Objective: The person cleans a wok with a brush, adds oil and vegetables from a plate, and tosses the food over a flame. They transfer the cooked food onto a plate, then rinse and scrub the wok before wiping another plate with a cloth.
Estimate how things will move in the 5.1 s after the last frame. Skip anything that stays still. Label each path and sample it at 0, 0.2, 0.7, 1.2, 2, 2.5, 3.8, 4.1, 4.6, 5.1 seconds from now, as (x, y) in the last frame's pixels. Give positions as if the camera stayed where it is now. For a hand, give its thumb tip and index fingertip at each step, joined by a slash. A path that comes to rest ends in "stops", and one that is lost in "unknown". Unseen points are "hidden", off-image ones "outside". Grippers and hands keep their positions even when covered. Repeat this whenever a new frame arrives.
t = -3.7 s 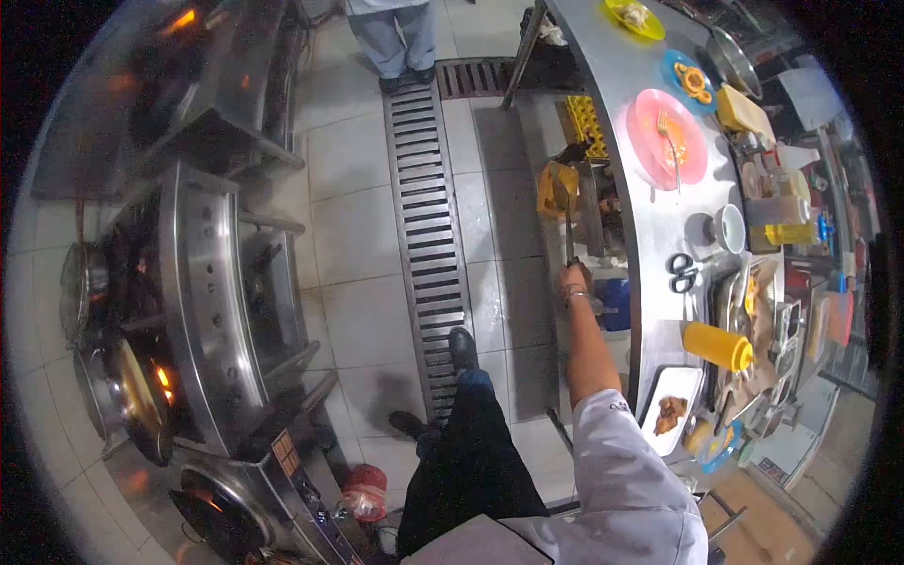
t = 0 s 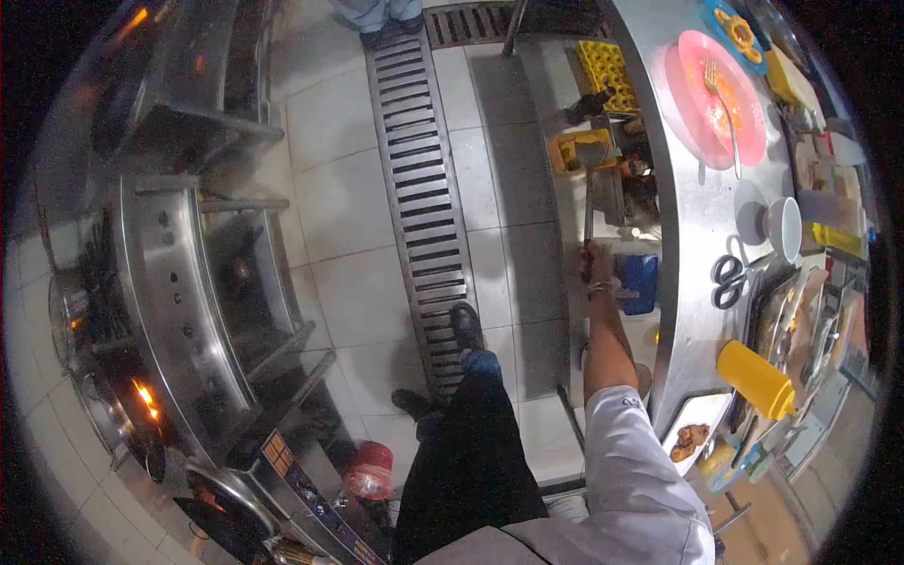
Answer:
long metal spatula: (589, 198) (587, 203) (590, 239) (480, 331) outside outside outside outside outside outside
lump of yellow butter: hidden hidden hidden (317, 365) outside outside outside outside outside outside
right hand: (590, 237)/(585, 243) (588, 245)/(581, 253) (590, 265)/(582, 273) (528, 416)/(524, 419) outside outside outside outside outside outside

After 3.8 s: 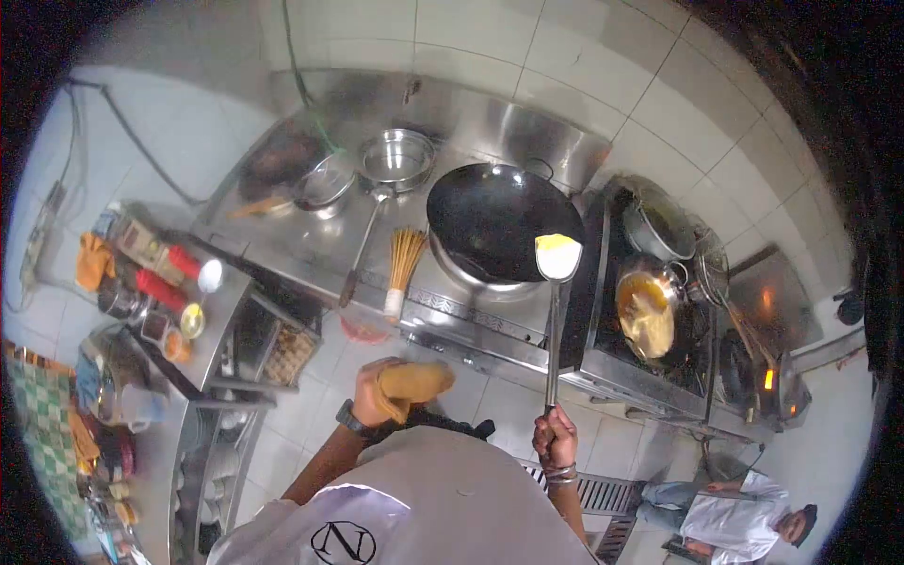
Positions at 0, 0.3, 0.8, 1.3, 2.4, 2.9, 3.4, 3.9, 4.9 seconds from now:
long metal spatula: (554, 322) (532, 287) (519, 281) (510, 270) (503, 271) (498, 282) (488, 269) (534, 275) (540, 250)
orange-brown cloth: (412, 384) (406, 331) (402, 308) (427, 290) (434, 304) (390, 283) (317, 385) hidden hidden
lump of yellow butter: (554, 240) (528, 191) (543, 183) (519, 177) (471, 177) (471, 177) (471, 177) hidden hidden
left hand: (409, 388)/(409, 361) (404, 337)/(409, 307) (391, 279)/(415, 287) (425, 296)/(433, 290) (421, 288)/(429, 297) (379, 293)/(386, 292) (319, 384)/(315, 379) (362, 514)/(359, 515) (361, 432)/(362, 432)
right hand: (555, 406)/(550, 414) (530, 364)/(522, 371) (508, 352)/(500, 359) (498, 340)/(491, 346) (484, 354)/(504, 336) (481, 356)/(500, 344) (492, 339)/(502, 330) (545, 331)/(553, 325) (552, 286)/(561, 284)

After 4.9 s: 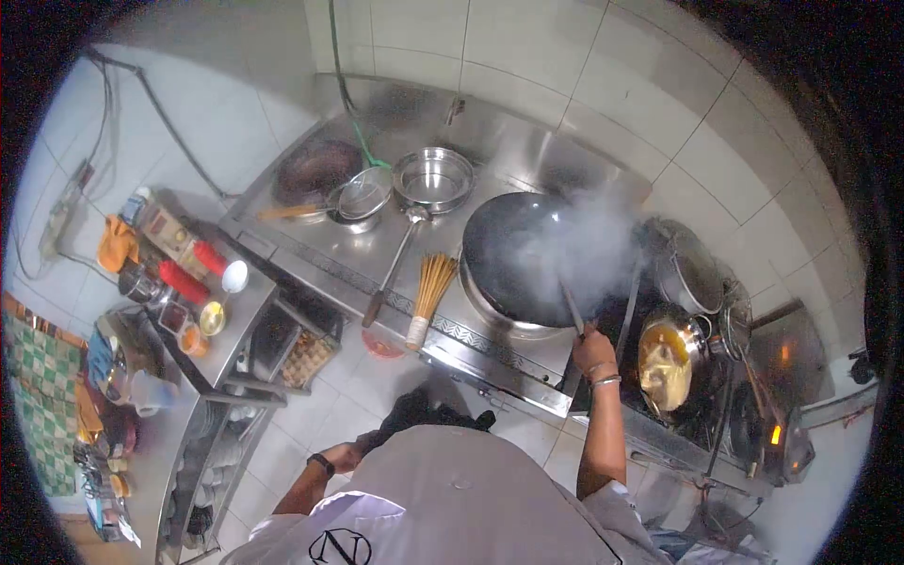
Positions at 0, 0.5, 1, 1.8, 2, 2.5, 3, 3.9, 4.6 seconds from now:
long metal spatula: (571, 299) (569, 306) (549, 321) (537, 344) (539, 363) (540, 412) (534, 396) (545, 409) (540, 370)
black wok: (537, 258) (537, 258) (538, 257) (524, 269) (508, 285) (501, 310) (505, 306) stops
orange-brown cloth: hidden (391, 356) (481, 295) (476, 313) (467, 350) (455, 384) (447, 377) (454, 377) (453, 370)
lump of yellow butter: hidden hidden hidden hidden hidden (508, 307) (515, 313) (529, 325) (518, 312)
left hand: (369, 456)/(370, 455) (391, 349)/(389, 357) (481, 294)/(489, 295) (485, 303)/(487, 306) (468, 334)/(471, 336) (459, 372)/(462, 374) (450, 369)/(458, 371) (457, 364)/(464, 370) (459, 363)/(465, 367)
right hand: (577, 338)/(586, 336) (580, 338)/(586, 335) (551, 363)/(564, 355) (544, 424)/(562, 403) (559, 446)/(573, 416) (549, 440)/(554, 420) (547, 447)/(557, 427) (562, 486)/(574, 463) (552, 444)/(564, 428)

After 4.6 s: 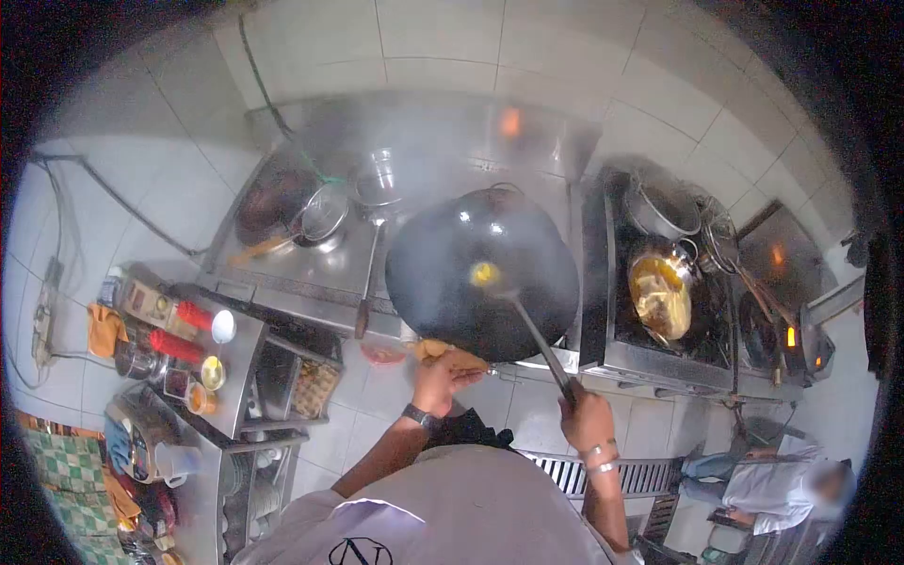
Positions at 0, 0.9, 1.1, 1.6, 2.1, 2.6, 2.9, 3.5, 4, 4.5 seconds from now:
long metal spatula: (534, 331) (514, 326) (507, 316) (507, 309) (488, 295) (488, 294) (489, 297) (486, 294) (477, 292) (486, 293)
black wok: (482, 277) (520, 276) (524, 279) (520, 284) (501, 273) (501, 270) (503, 272) (501, 272) (494, 269) (501, 271)
orange-brown cloth: (449, 353) (444, 346) (425, 336) (422, 337) (407, 321) (405, 322) (407, 323) (404, 323) (393, 321) (402, 322)
lump of yellow butter: (483, 273) (516, 279) (522, 278) (524, 283) (504, 271) (506, 270) (508, 271) (507, 270) (499, 268) (507, 271)
left hand: (453, 345)/(461, 347) (436, 331)/(445, 332) (418, 315)/(423, 321) (421, 323)/(424, 327) (407, 307)/(413, 314) (403, 306)/(412, 314) (408, 307)/(416, 317) (401, 306)/(413, 314) (391, 302)/(398, 310) (402, 304)/(411, 311)
right hand: (567, 399)/(574, 381) (552, 384)/(542, 391) (503, 387)/(495, 390) (469, 367)/(465, 362) (467, 361)/(465, 357) (473, 361)/(469, 358) (465, 359)/(462, 360) (480, 361)/(475, 358) stops

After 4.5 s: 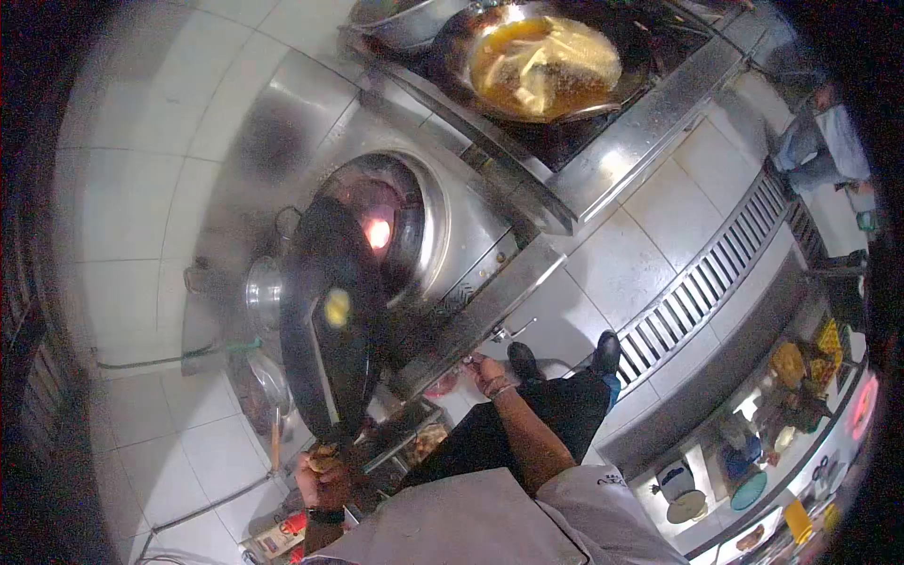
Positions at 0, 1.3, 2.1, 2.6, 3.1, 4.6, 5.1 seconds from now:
long metal spatula: (323, 379) (332, 377) (325, 361) (313, 297) (295, 312) hidden hidden
black wok: (332, 318) (335, 318) (331, 285) (334, 239) (334, 230) stops
orange-brown cloth: (323, 459) (329, 459) (323, 422) (340, 348) (370, 487) outside outside
lump of yellow butter: (338, 307) (343, 308) (321, 304) (278, 261) (257, 310) hidden hidden
left hand: (307, 448)/(318, 444) (312, 448)/(325, 444) (311, 412)/(319, 418) (321, 340)/(330, 336) (373, 504)/(359, 481) outside outside
right hand: (474, 345)/(468, 347) (529, 318)/(528, 316) (529, 315)/(531, 312) (528, 316)/(532, 319) (527, 324)/(524, 316) outside outside

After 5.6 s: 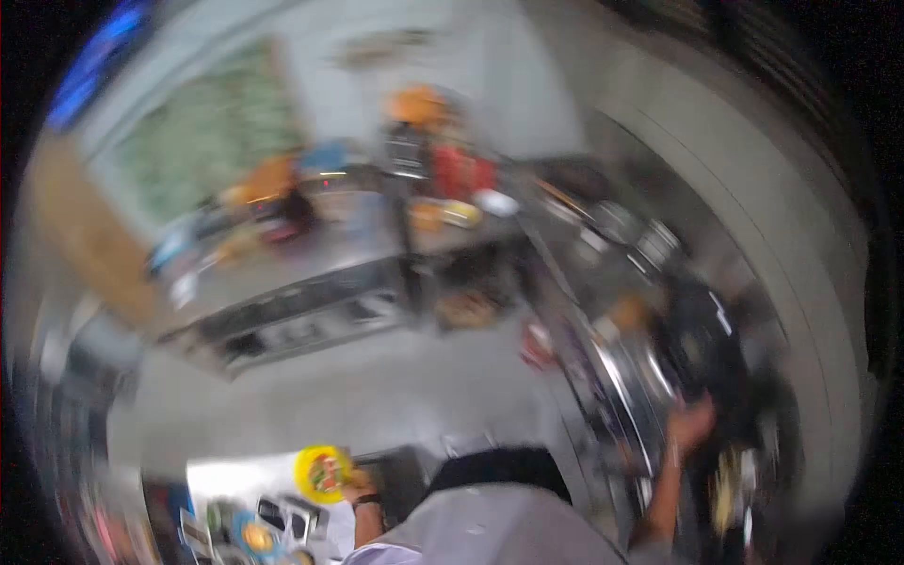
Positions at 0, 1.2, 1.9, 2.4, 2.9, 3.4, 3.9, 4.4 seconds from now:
long metal spatula: hidden (723, 364) (706, 383) (706, 403) (741, 381) (731, 383) (738, 405) (734, 409)
orange-brown cloth: hidden (545, 370) (626, 317) (652, 322) (616, 331) (629, 322) (711, 293) (716, 275)
yellow plate: (323, 473) (561, 321) (665, 287) (696, 299) (654, 295) (673, 296) (750, 289) (755, 278)
chopped mixed vegetables: (326, 473) (561, 324) (664, 289) (695, 302) (653, 298) (672, 299) (748, 291) (753, 280)
left hand: (335, 469)/(339, 455) (536, 345)/(534, 352) (630, 291)/(626, 298) (660, 297)/(656, 304) (618, 303)/(616, 311) (636, 292)/(633, 299) (720, 271)/(715, 278) (736, 261)/(732, 258)
right hand: (683, 389)/(701, 385) (721, 396)/(721, 395) (660, 446)/(670, 446) (658, 468)/(671, 465) (737, 426)/(737, 432) (702, 438)/(703, 441) (698, 455)/(698, 457) (697, 458)/(698, 458)

